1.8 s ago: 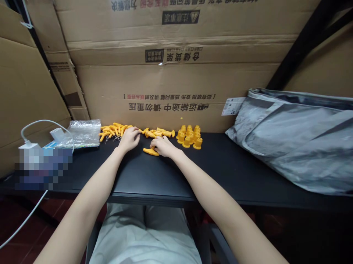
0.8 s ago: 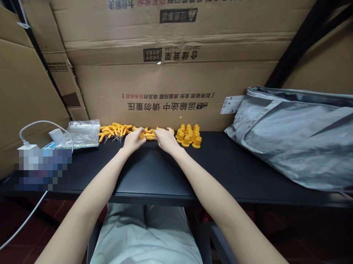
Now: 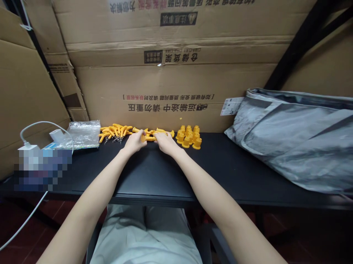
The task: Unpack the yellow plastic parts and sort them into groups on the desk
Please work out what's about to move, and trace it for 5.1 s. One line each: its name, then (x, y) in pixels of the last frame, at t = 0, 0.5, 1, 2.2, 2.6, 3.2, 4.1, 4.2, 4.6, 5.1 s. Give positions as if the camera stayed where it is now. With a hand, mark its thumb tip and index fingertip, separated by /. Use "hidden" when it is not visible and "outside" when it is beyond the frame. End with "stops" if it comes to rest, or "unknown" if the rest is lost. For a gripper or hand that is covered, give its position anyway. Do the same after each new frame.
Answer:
yellow T-handle corkscrew: (143, 137) (142, 140) (144, 139) (142, 139) (137, 138) (127, 130) (122, 129) stops
yellow flanged plastic sleeve: (153, 138) (153, 139) (155, 137) (155, 137) (168, 134) (183, 144) stops
left hand: (144, 142)/(146, 136) (145, 144)/(145, 139) (145, 143)/(145, 138) (143, 143)/(143, 137) (139, 141)/(138, 138) (131, 133)/(130, 128) unknown
right hand: (156, 141)/(154, 138) (156, 141)/(154, 139) (159, 137)/(155, 136) (157, 140)/(154, 137) (168, 136)/(168, 133) (180, 140)/(182, 131) (177, 136)/(179, 133) (174, 136)/(175, 134) (154, 147)/(151, 140) (156, 144)/(155, 138)

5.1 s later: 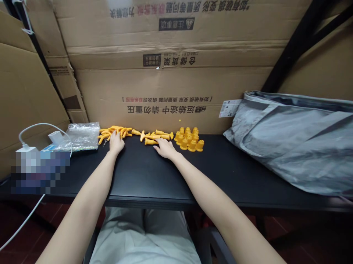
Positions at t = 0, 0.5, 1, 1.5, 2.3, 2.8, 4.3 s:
yellow T-handle corkscrew: (160, 142) (159, 146) (159, 147) (146, 137) (143, 136) (143, 137) (135, 134)
yellow flanged plastic sleeve: (150, 142) (160, 157) (162, 159) (155, 137) (154, 136) (154, 137) (167, 137)
left hand: (120, 138)/(121, 132) (123, 141)/(125, 137) (124, 141)/(125, 136) (149, 146)/(152, 136) (144, 139)/(143, 131) (144, 141)/(143, 133) (135, 137)/(135, 133)
right hand: (154, 146)/(153, 140) (155, 143)/(158, 149) (158, 150)/(162, 150) (156, 141)/(155, 139) (156, 137)/(154, 134) (157, 138)/(155, 135) (167, 139)/(170, 137)

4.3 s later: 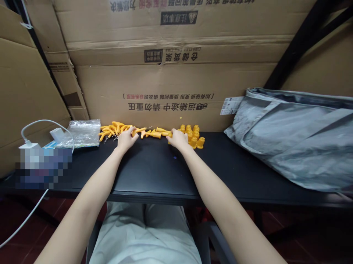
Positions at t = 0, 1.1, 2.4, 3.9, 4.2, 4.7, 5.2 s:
yellow T-handle corkscrew: (136, 131) (120, 128) (121, 128) hidden hidden hidden hidden
yellow flanged plastic sleeve: (168, 134) (178, 142) stops
left hand: (135, 134)/(136, 130) (122, 130)/(120, 125) (131, 138)/(122, 128) (143, 136)/(144, 129) (142, 137)/(144, 131) stops
right hand: (168, 136)/(171, 135) (176, 138)/(178, 133) (156, 142)/(156, 134) (155, 136)/(151, 131) (154, 137)/(152, 134) (155, 138)/(152, 135) (154, 140)/(151, 137)

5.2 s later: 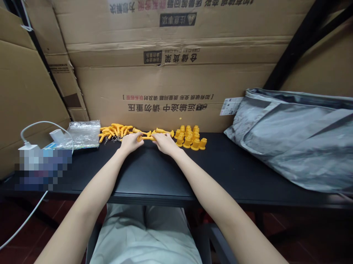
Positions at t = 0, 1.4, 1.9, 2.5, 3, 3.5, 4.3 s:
yellow T-handle corkscrew: (142, 137) (136, 134) (130, 139) stops
yellow flanged plastic sleeve: (154, 137) (167, 132) (174, 137) (178, 142) (182, 143) stops
left hand: (141, 141)/(143, 134) (136, 137)/(137, 133) (127, 134)/(128, 131) (120, 133)/(120, 128) (120, 136)/(123, 135) (119, 135)/(121, 132) (127, 140)/(128, 138)
right hand: (154, 141)/(151, 138) (165, 133)/(165, 130) (174, 138)/(173, 134) (175, 139)/(175, 134) (163, 140)/(161, 135) (162, 140)/(163, 134) (161, 141)/(162, 140)

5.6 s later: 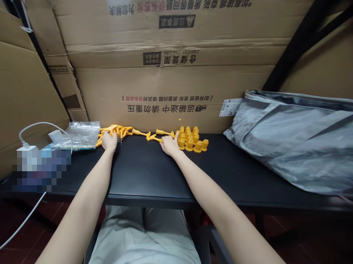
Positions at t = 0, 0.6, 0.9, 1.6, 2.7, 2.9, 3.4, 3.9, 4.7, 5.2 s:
yellow T-handle corkscrew: (152, 137) (152, 137) (152, 137) (150, 137) (143, 136) stops
yellow flanged plastic sleeve: (162, 141) (162, 141) (162, 141) (161, 140) (153, 138) (153, 138) (154, 136) (152, 139) stops
left hand: (114, 133)/(110, 132) (114, 136)/(109, 134) (115, 139)/(109, 133) (116, 136)/(111, 129) (140, 140)/(144, 133) (140, 139)/(144, 133) (141, 137)/(143, 124) (140, 140)/(139, 132) (140, 140)/(139, 130) (142, 140)/(142, 129)
right hand: (161, 142)/(161, 142) (161, 143)/(161, 142) (161, 143)/(161, 142) (160, 141)/(159, 139) (152, 140)/(151, 138) (152, 140)/(151, 136) (152, 139)/(151, 135) (151, 141)/(151, 140) (151, 141)/(150, 137) (152, 142)/(151, 140)

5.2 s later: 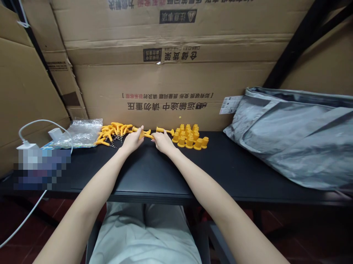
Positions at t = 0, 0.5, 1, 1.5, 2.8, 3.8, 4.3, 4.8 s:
yellow T-handle corkscrew: (143, 134) (138, 134) (120, 127) (117, 129) hidden hidden hidden hidden
yellow flanged plastic sleeve: (153, 137) (160, 132) (169, 141) (174, 141) (175, 139) (175, 139) (175, 139) hidden
yellow corkscrew with sleeve: (141, 131) (141, 131) (141, 131) (141, 131) (140, 131) (151, 135) (146, 131) (146, 134)
left hand: (142, 138)/(142, 127) (140, 138)/(140, 133) (123, 131)/(125, 126) (121, 134)/(121, 131) (126, 134)/(129, 132) (145, 142)/(147, 137) (136, 134)/(138, 128) (136, 137)/(139, 130)
right hand: (152, 139)/(151, 138) (159, 133)/(158, 131) (169, 138)/(170, 138) (175, 138)/(174, 134) (145, 133)/(146, 128) (146, 138)/(147, 135) (152, 129)/(152, 133) (154, 138)/(152, 131)

